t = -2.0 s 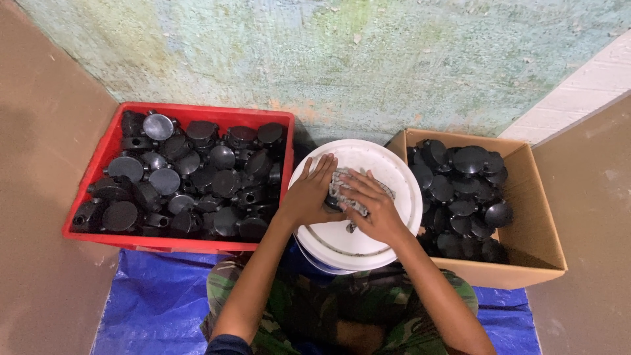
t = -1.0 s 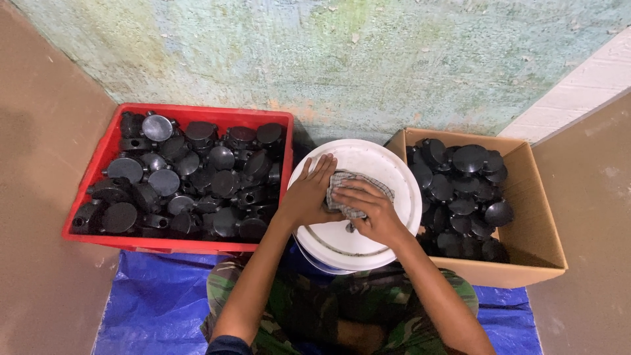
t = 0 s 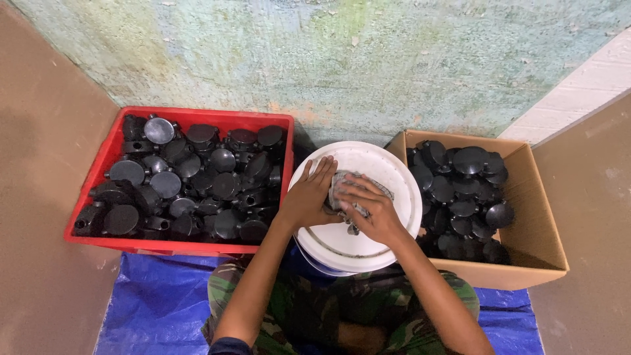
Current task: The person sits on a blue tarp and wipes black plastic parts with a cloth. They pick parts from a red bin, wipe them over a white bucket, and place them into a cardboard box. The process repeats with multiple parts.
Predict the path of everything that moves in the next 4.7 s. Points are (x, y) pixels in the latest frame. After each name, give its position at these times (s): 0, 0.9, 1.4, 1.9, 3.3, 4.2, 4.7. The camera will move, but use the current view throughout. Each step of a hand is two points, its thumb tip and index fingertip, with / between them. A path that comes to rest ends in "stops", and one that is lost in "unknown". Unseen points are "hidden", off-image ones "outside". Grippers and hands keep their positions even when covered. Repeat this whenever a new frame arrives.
round black plastic part: (334, 198) (336, 192) (337, 195) (336, 186) (336, 198) (333, 196) (332, 186)
left hand: (344, 224)/(337, 164) (343, 221)/(333, 172) (348, 224)/(335, 166) (346, 219)/(337, 161) (344, 227)/(341, 175) (344, 222)/(336, 171) (339, 207)/(324, 174)
right hand: (341, 204)/(335, 197) (344, 202)/(336, 192) (346, 197)/(338, 187) (347, 198)/(340, 189) (345, 197)/(339, 187) (343, 200)/(334, 187) (348, 191)/(342, 179)

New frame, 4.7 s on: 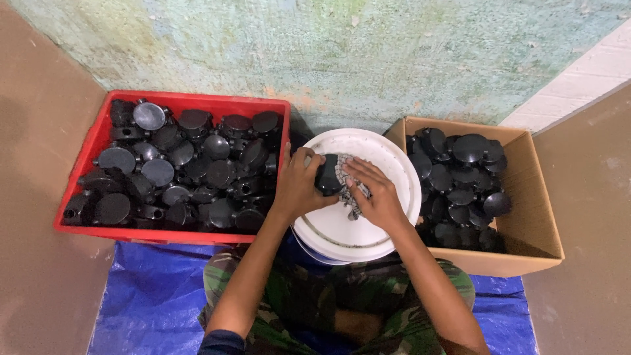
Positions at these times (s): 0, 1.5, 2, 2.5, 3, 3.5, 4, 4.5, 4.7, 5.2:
round black plastic part: (330, 175) (330, 192) stops
left hand: (337, 197)/(322, 162) (341, 217)/(339, 160) (337, 215)/(333, 155) (335, 214)/(333, 150) (335, 214)/(334, 153) (336, 213)/(336, 155) stops
right hand: (347, 181)/(341, 168) (337, 193)/(330, 179) (337, 194)/(331, 180) (335, 200)/(328, 190) (333, 202)/(326, 190) (335, 195)/(328, 183) (339, 188)/(333, 179) (340, 187)/(336, 175) (333, 201)/(327, 194) (336, 196)/(331, 190)

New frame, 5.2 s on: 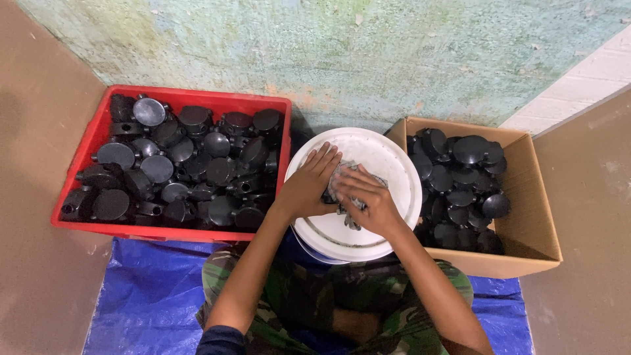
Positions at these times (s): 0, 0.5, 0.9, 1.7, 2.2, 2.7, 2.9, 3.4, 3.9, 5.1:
grey checked cloth: (352, 189) (355, 188) (354, 188) (352, 189) (353, 188) (355, 187) (352, 190) (353, 189) (354, 188) (364, 175)
left hand: (337, 211)/(341, 157) (337, 209)/(341, 156) (338, 209)/(341, 155) (339, 209)/(341, 155) (338, 210)/(342, 154) (339, 210)/(342, 155) (339, 210)/(342, 155) (339, 210)/(342, 154) (339, 210)/(343, 154) (328, 225)/(321, 144)
right hand: (338, 195)/(333, 189) (344, 185)/(339, 175) (344, 186)/(337, 178) (338, 197)/(331, 191) (340, 191)/(333, 180) (342, 187)/(336, 178) (336, 199)/(332, 192) (337, 199)/(329, 191) (339, 195)/(332, 186) (328, 222)/(334, 159)

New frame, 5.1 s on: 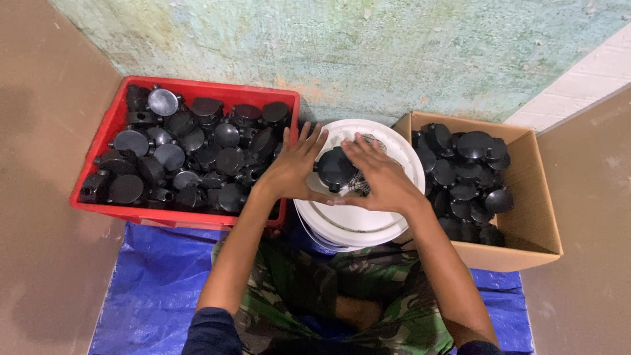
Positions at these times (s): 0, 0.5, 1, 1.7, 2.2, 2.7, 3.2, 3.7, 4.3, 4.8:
grey checked cloth: (369, 163) (388, 154) stops
round black plastic part: (336, 168) (335, 169) (351, 158) (512, 152) (505, 149) (483, 140) (463, 141) stops
left hand: (334, 209)/(329, 132) (329, 200)/(324, 141) (342, 181)/(344, 129) (493, 172)/(514, 122) (489, 161)/(510, 124) (469, 154)/(478, 121) (452, 155)/(479, 112) (476, 154)/(497, 94) (327, 139)/(324, 77) (213, 177)/(193, 136)
right hand: (335, 205)/(341, 145) (333, 198)/(345, 146) (349, 191)/(365, 126) (502, 179)/(551, 131) (491, 171)/(530, 136) (476, 154)/(506, 129) (461, 146)/(497, 122) (472, 146)/(521, 121) (347, 134)/(373, 84) (233, 161)/(216, 117)

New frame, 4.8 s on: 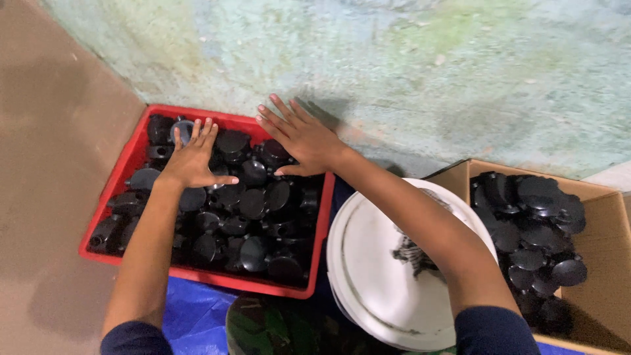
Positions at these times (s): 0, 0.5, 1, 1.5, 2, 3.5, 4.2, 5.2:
grey checked cloth: (418, 247) (418, 247) (418, 247) (418, 247) (429, 197) (404, 199) (409, 193) (403, 198)
round black plastic part: (278, 195) (278, 195) (257, 155) (341, 163) (412, 215) (406, 225) (414, 226) (404, 228)
left hand: (239, 184)/(216, 126) (261, 192)/(246, 142) (266, 177)/(256, 137) (340, 195)/(329, 118) (397, 243)/(397, 176) (402, 245)/(414, 176) (412, 248)/(414, 176) (406, 243)/(411, 175)
right hand: (272, 177)/(255, 118) (277, 184)/(244, 131) (273, 179)/(255, 134) (342, 197)/(329, 122) (458, 231)/(446, 198) (410, 250)/(407, 234) (431, 223)/(429, 208) (412, 240)/(411, 229)

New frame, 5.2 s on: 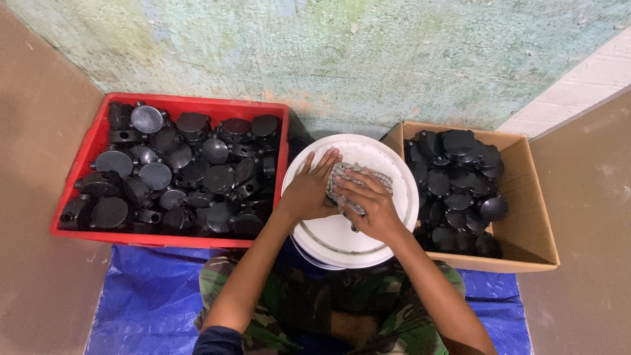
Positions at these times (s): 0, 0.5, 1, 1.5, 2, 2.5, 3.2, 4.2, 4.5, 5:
right hand: (337, 201)/(334, 192) (338, 203)/(334, 192) (341, 196)/(337, 185) (346, 186)/(342, 176) (349, 184)/(346, 173) (347, 186)/(344, 176) (346, 186)/(343, 176) (340, 195)/(336, 184) (349, 184)/(346, 175) (348, 185)/(345, 175)

